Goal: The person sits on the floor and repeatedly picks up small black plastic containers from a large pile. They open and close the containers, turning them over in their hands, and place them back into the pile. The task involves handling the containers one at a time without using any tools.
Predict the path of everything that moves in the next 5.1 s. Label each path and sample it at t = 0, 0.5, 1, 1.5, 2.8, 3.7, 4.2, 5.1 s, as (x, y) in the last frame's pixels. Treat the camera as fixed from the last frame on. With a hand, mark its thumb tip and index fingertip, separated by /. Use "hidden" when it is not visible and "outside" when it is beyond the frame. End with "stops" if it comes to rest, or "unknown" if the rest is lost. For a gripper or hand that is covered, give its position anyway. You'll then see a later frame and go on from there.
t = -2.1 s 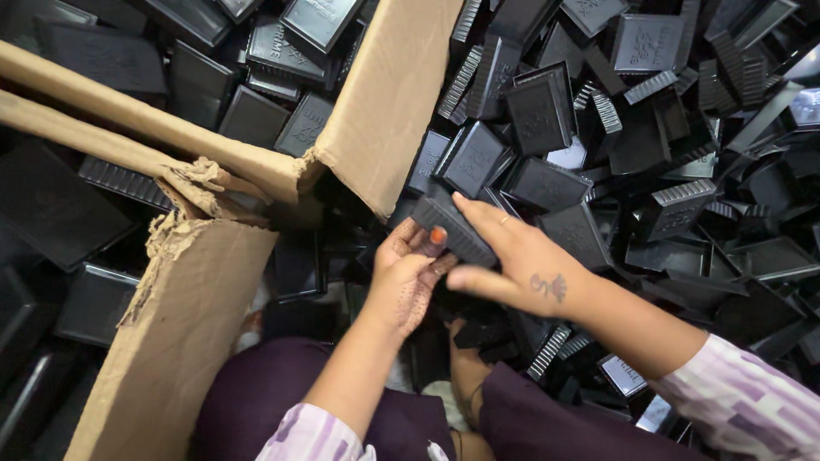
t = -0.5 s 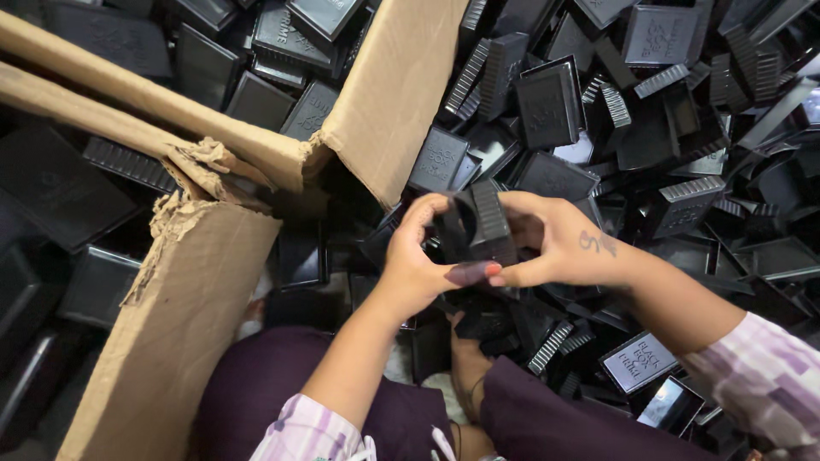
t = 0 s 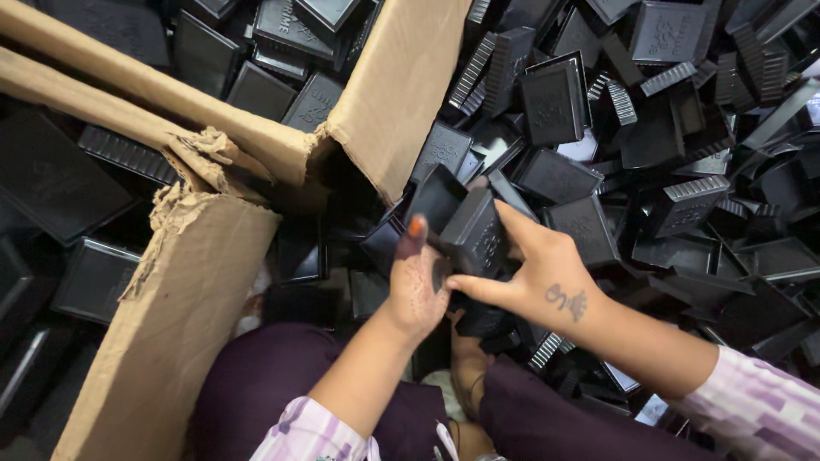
black plastic container base: (436, 207) (456, 221) (490, 239) hidden hidden hidden hidden hidden
black ribbed container lid: (477, 236) (477, 221) (504, 229) hidden hidden hidden hidden hidden
black plastic container base: hidden hidden hidden (487, 278) (496, 258) (508, 279) (519, 273) hidden
black ribbed container lid: (583, 230) (583, 230) (583, 230) (583, 230) (518, 265) (532, 284) (535, 273) hidden
left hand: (418, 216)/(458, 196) (457, 258)/(451, 201) (486, 267)/(469, 194) (466, 304)/(483, 238) (495, 305)/(502, 218) (505, 320)/(498, 241) (509, 315)/(488, 222) (486, 283)/(456, 220)
right hand: (457, 288)/(481, 197) (463, 278)/(471, 195) (495, 289)/(492, 198) (625, 160)/(584, 67) (516, 313)/(521, 207) (548, 335)/(496, 229) (527, 329)/(518, 244) (502, 269)/(512, 251)

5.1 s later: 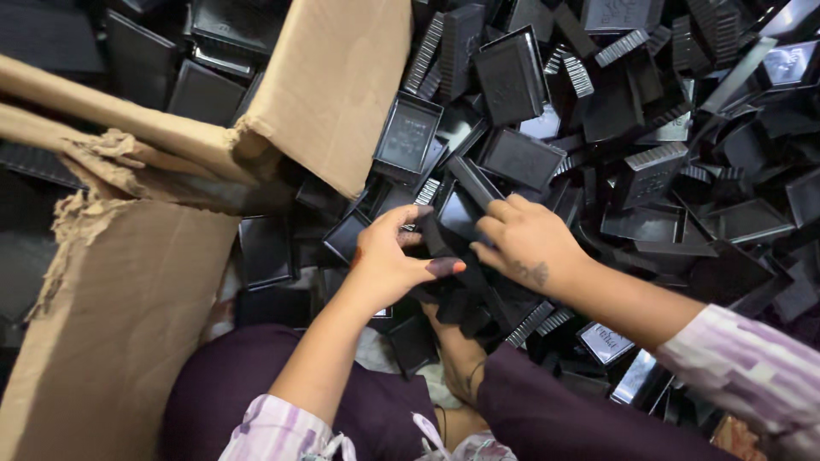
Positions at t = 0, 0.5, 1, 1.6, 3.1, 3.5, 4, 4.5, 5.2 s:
black ribbed container lid: (438, 241) (454, 244) (453, 239) (459, 247) hidden hidden hidden hidden hidden
black plastic container base: (464, 215) (492, 220) (499, 240) (487, 246) hidden hidden hidden hidden hidden
black ribbed container lid: hidden hidden hidden hidden (448, 211) (447, 232) (456, 228) (466, 237) hidden
black plastic container base: hidden hidden hidden hidden (494, 201) (474, 209) (468, 215) (466, 226) hidden
left hand: (459, 269)/(427, 207) (456, 276)/(440, 212) (461, 278)/(452, 206) (467, 283)/(461, 211) (452, 246)/(434, 227) (455, 262)/(416, 170) (450, 259)/(422, 177) (448, 250)/(426, 208) (440, 295)/(436, 213)
right hand: (478, 253)/(486, 234) (509, 230)/(504, 219) (504, 293)/(494, 211) (490, 294)/(491, 212) (492, 235)/(520, 208) (485, 254)/(462, 190) (476, 260)/(455, 210) (486, 267)/(481, 205) (568, 111)/(533, 122)

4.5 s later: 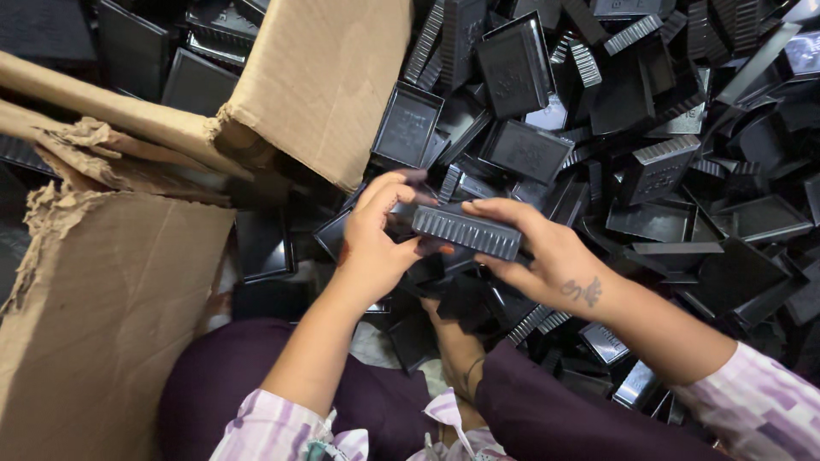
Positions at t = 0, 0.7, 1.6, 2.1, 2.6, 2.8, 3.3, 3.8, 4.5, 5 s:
black ribbed container lid: hidden (462, 238) (482, 268) (457, 232) (444, 233) (462, 214) (534, 114) hidden hidden hidden
black plastic container base: hidden hidden (490, 222) (478, 225) (467, 230) (464, 209) (533, 108) hidden hidden hidden
black plastic container base: hidden hidden hidden hidden hidden hidden hidden hidden (423, 247) (429, 214)
left hand: (447, 245)/(425, 201) (440, 291)/(437, 207) (481, 304)/(472, 229) (470, 269)/(459, 201) (477, 270)/(452, 192) (464, 239)/(448, 186) (434, 254)/(414, 197) (438, 268)/(427, 211) (436, 277)/(418, 217) (448, 248)/(428, 175)
right hand: (486, 263)/(482, 199) (571, 100)/(534, 111) (522, 257)/(494, 230) (489, 268)/(486, 179) (483, 254)/(474, 191) (487, 241)/(484, 176) (555, 154)/(543, 128) (476, 213)/(457, 196) (500, 239)/(463, 180) (483, 265)/(465, 177)

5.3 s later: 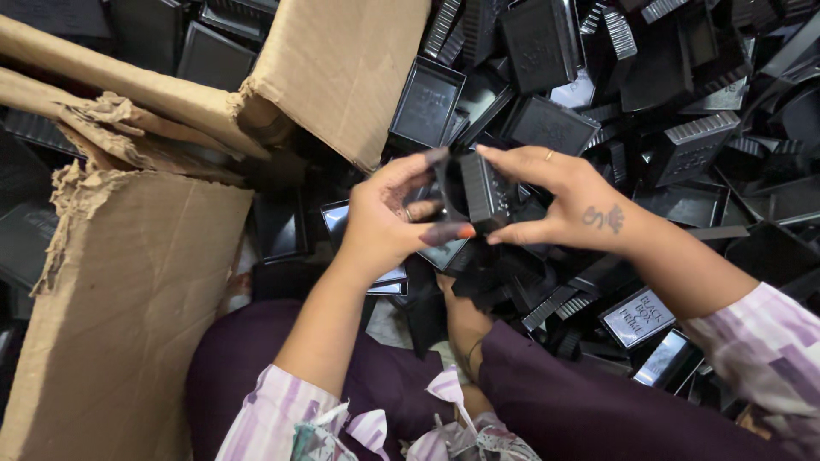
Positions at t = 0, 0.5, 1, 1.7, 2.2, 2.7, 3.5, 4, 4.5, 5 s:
black plastic container base: (448, 192) (461, 203) (508, 178) hidden hidden hidden hidden hidden hidden hidden
black ribbed container lid: (484, 192) (490, 213) (521, 172) hidden hidden hidden hidden hidden hidden hidden
black plastic container base: hidden hidden hidden (425, 219) (425, 196) (425, 194) (452, 174) (524, 241) hidden hidden
black ribbed container lid: (427, 102) (427, 102) (427, 102) (427, 102) (421, 130) (444, 154) (461, 166) (526, 234) hidden hidden
black plastic container base: hidden hidden hidden hidden hidden hidden hidden hidden (414, 190) (431, 190)
black ribbed container lid: hidden hidden hidden hidden hidden hidden (423, 119) (423, 119) (419, 127) (489, 109)
left hand: (464, 232)/(447, 155) (462, 238)/(458, 157) (451, 208)/(434, 182) (407, 238)/(406, 209) (445, 214)/(398, 159) (460, 219)/(402, 145) (444, 192)/(433, 155) (441, 224)/(391, 162) (416, 225)/(411, 196) (442, 219)/(413, 205)
right hand: (499, 243)/(479, 149) (496, 238)/(470, 179) (528, 194)/(485, 144) (501, 219)/(496, 171) (461, 124)/(402, 97) (458, 171)/(432, 122) (462, 217)/(461, 124) (538, 219)/(531, 198) (440, 133)/(388, 102) (510, 163)/(481, 77)

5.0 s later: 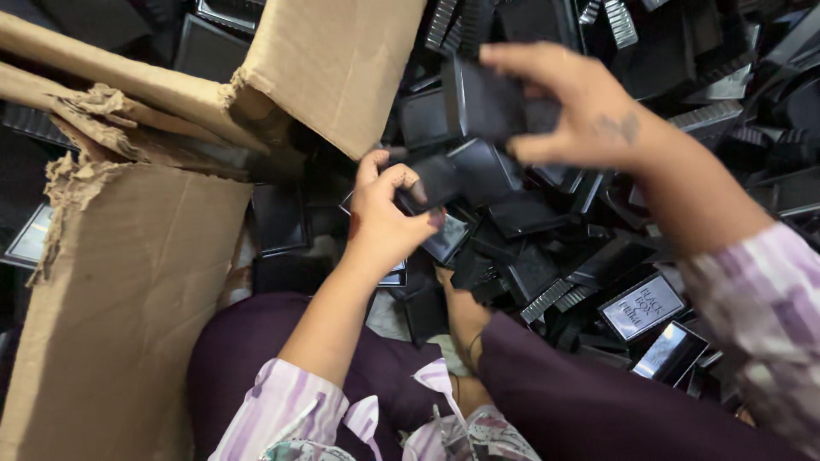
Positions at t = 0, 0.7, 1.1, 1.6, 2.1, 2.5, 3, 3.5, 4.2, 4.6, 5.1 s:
black plastic container base: (429, 183) (439, 179) (465, 210) hidden hidden hidden hidden hidden hidden hidden hidden
black ribbed container lid: (487, 100) (459, 183) (468, 202) hidden hidden hidden hidden hidden hidden hidden hidden
black ribbed container lid: hidden hidden hidden (394, 218) (420, 223) (435, 197) (433, 194) (446, 186) hidden hidden hidden
black plastic container base: hidden hidden (482, 168) (482, 168) (473, 165) (463, 159) (461, 191) (463, 186) hidden hidden hidden
black plastic container base: hidden hidden hidden hidden hidden hidden hidden hidden (421, 193) (427, 189) (460, 202)
black ribbed container lid: hidden hidden hidden hidden hidden hidden hidden hidden (475, 227) (465, 228) (529, 139)
left hand: (440, 211)/(412, 198) (449, 224)/(434, 144) (454, 218)/(431, 166) (384, 236)/(394, 184) (411, 249)/(414, 194) (434, 228)/(409, 155) (456, 240)/(440, 153) (465, 230)/(445, 143) (422, 227)/(390, 171) (423, 227)/(399, 172) (452, 234)/(447, 170)
right hand: (508, 155)/(478, 68) (496, 238)/(471, 169) (485, 243)/(486, 213) (600, 65)/(540, 67) (472, 210)/(475, 120) (482, 205)/(477, 118) (479, 238)/(461, 161) (479, 234)/(466, 155) (493, 108)/(483, 94) (464, 246)/(468, 214) (564, 159)/(574, 90)

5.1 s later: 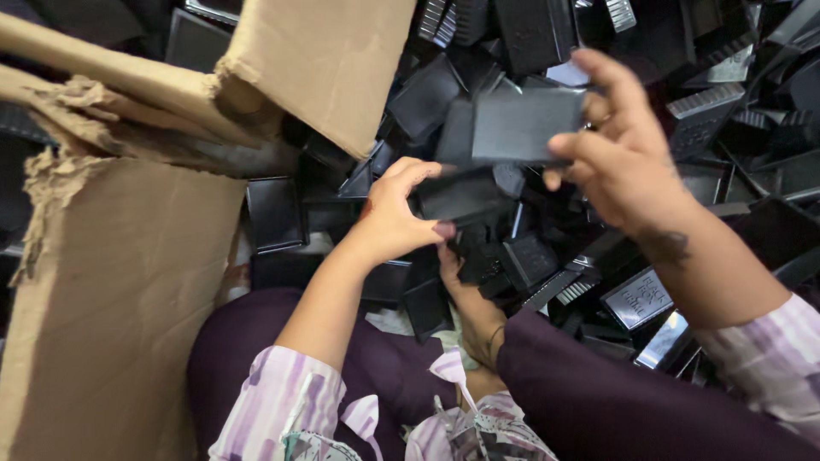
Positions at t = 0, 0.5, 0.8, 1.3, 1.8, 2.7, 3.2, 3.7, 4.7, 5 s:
black plastic container base: (459, 195) (444, 192) (441, 190) (442, 189) (469, 235) hidden hidden hidden hidden hidden
black ribbed container lid: (528, 127) (509, 177) (499, 188) (480, 207) (497, 272) hidden hidden hidden hidden hidden
handful of black container halves: hidden hidden hidden hidden hidden (369, 276) (362, 229) (540, 84) hidden hidden
handful of black container halves: hidden hidden hidden hidden hidden hidden hidden (343, 210) (395, 205) (620, 68)
left hand: (451, 227)/(445, 162) (464, 229)/(440, 135) (477, 226)/(447, 140) (463, 210)/(448, 147) (489, 257)/(498, 228) (349, 208)/(288, 161) (356, 194)/(285, 160) (369, 235)/(319, 189) (390, 199)/(376, 175) (375, 235)/(341, 168)
right hand: (564, 147)/(573, 76) (538, 228)/(521, 166) (516, 250)/(501, 168) (481, 254)/(482, 146) (506, 209)/(506, 212) (414, 303)/(373, 266) (392, 234)/(350, 249) (559, 114)/(546, 83) (435, 238)/(420, 170) (589, 124)/(659, 37)

